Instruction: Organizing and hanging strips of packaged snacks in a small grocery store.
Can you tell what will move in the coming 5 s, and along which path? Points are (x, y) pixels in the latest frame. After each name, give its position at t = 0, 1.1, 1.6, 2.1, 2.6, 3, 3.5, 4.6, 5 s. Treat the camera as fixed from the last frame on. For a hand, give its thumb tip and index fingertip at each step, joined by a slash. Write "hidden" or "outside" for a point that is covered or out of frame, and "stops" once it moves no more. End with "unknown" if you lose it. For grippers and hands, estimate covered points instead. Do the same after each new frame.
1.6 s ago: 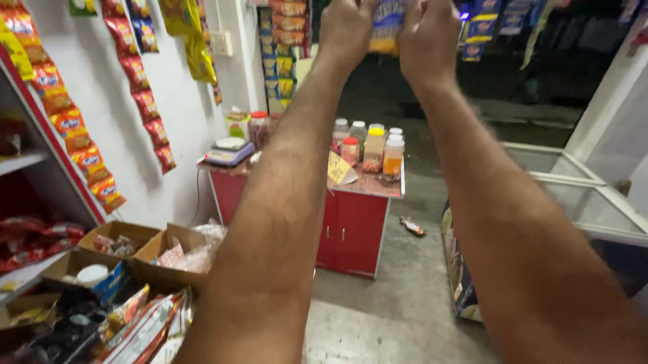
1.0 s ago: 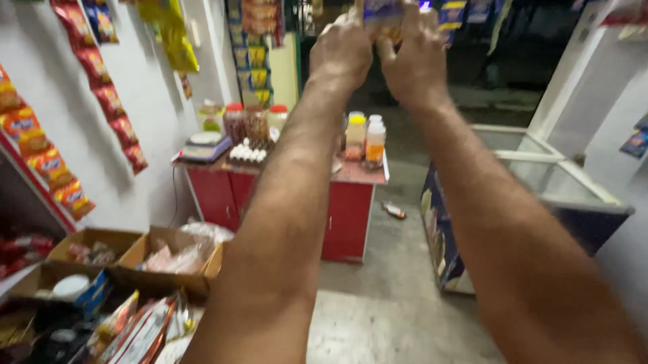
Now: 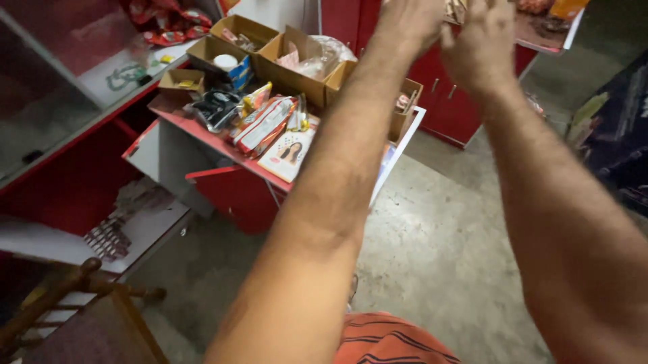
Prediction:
red and silver snack packet: (265, 125) (265, 125) (265, 125) (265, 125) (269, 121) (270, 118) (271, 119) (253, 183) (253, 183)
right hand: (452, 31)/outside (284, 108)/(293, 83) (282, 143)/(289, 118) (286, 163)/(291, 143) (288, 163)/(293, 151) (291, 152)/(294, 154) (291, 163)/(302, 150) (376, 201)/(405, 182) (400, 248)/(437, 236)

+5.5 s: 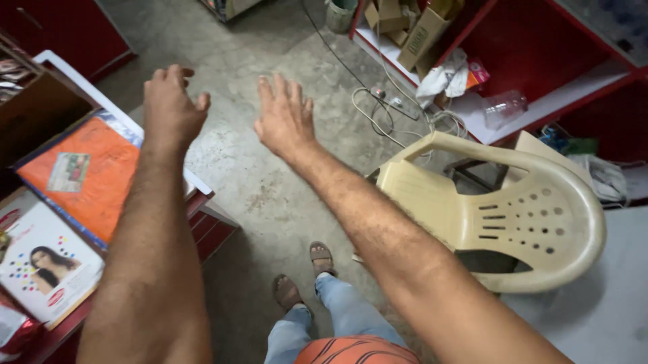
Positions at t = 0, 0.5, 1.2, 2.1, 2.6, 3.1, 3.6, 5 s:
stool with square cream top: (542, 162) (542, 162) (542, 162) (542, 162) (542, 162) (542, 162) (542, 162) (466, 168)
left hand: (206, 97)/(189, 74) (213, 82)/(199, 59) (284, 54)/(276, 34) (452, 57)/(458, 39) (506, 119)/(525, 103) (533, 167)/(547, 156) (539, 194)/(553, 181) (420, 147)/(399, 163)
right hand: (257, 124)/(262, 78) (264, 117)/(271, 71) (351, 110)/(364, 76) (465, 113)/(499, 93) (499, 139)/(541, 129) (522, 190)/(558, 197) (534, 232)/(558, 258) (495, 219)/(486, 234)

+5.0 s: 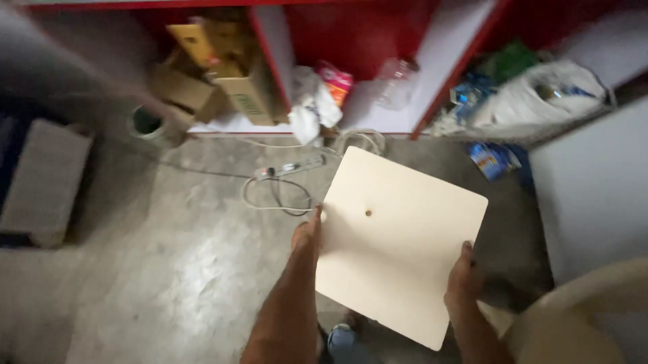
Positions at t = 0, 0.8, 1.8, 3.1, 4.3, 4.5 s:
stool with square cream top: (400, 246) (166, 326) (141, 337) outside stops
left hand: (319, 204)/(312, 228) (150, 357)/outside outside outside outside outside
right hand: (468, 241)/(465, 252) (228, 235)/(257, 221) (178, 280)/(191, 238) outside outside outside

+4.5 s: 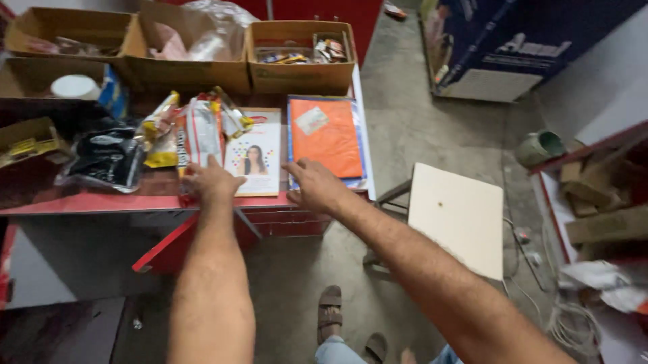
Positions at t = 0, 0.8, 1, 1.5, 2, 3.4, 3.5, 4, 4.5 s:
red and silver snack packet: (205, 136) (203, 148) (193, 152) (201, 145) (206, 109) (206, 134) (207, 136) (221, 146) (222, 145)
left hand: (244, 179)/(209, 156) (223, 189)/(191, 167) (220, 191)/(179, 170) (208, 149)/(193, 156) (226, 146)/(176, 110) (215, 123)/(201, 113) (214, 125)/(200, 116) (214, 121)/(223, 109) (223, 121)/(221, 111)
right hand: (290, 192)/(285, 164) (287, 199)/(279, 170) (271, 207)/(260, 176) (230, 190)/(229, 155) (217, 118)/(223, 90) (212, 101)/(218, 103) (214, 107)/(217, 105) (234, 116)/(234, 115) (232, 114)/(230, 116)

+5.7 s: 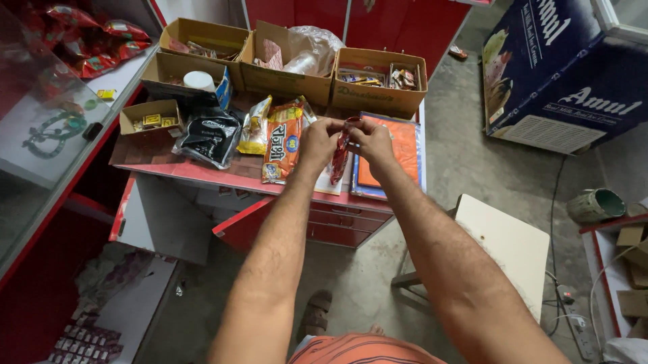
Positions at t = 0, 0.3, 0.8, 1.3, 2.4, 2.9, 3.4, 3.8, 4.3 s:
left hand: (343, 132)/(344, 124) (339, 131)/(337, 128) (327, 125)/(325, 124) (338, 119)/(331, 117) (350, 112)/(342, 110) (334, 107)/(337, 104) (353, 134)/(356, 123) (339, 127)/(343, 125) (348, 122)/(338, 124)
right hand: (349, 127)/(346, 126) (348, 127)/(345, 128) (350, 129)/(350, 129) (348, 130)/(352, 127) (354, 114)/(357, 112) (357, 121)/(357, 117) (356, 141)/(351, 126) (360, 138)/(358, 128) (351, 118)/(355, 121)

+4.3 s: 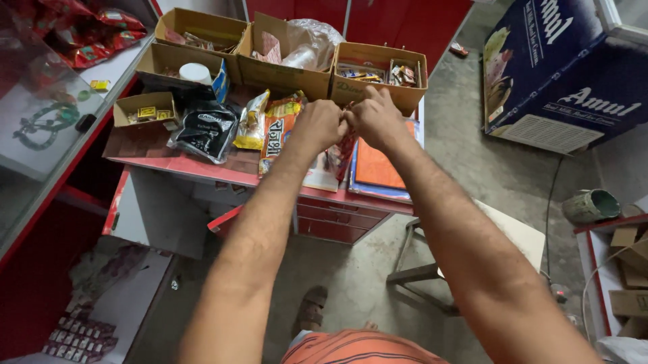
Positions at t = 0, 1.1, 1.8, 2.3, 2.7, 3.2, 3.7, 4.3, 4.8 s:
red and silver snack packet: (341, 150) (344, 150) (359, 150) (367, 152) (368, 151) (366, 153) (356, 144) (359, 126) (358, 127)
left hand: (345, 123)/(335, 124) (353, 168)/(341, 115) (368, 168)/(355, 128) (374, 166)/(364, 130) (373, 165)/(363, 130) (374, 169)/(361, 135) (367, 164)/(353, 129) (355, 164)/(337, 128) (330, 143)/(326, 137)
right hand: (348, 118)/(352, 121) (355, 147)/(355, 142) (368, 150)/(368, 143) (378, 149)/(380, 142) (376, 147)/(380, 142) (377, 149)/(379, 145) (365, 138)/(370, 136) (373, 113)/(374, 101) (377, 95)/(379, 82)

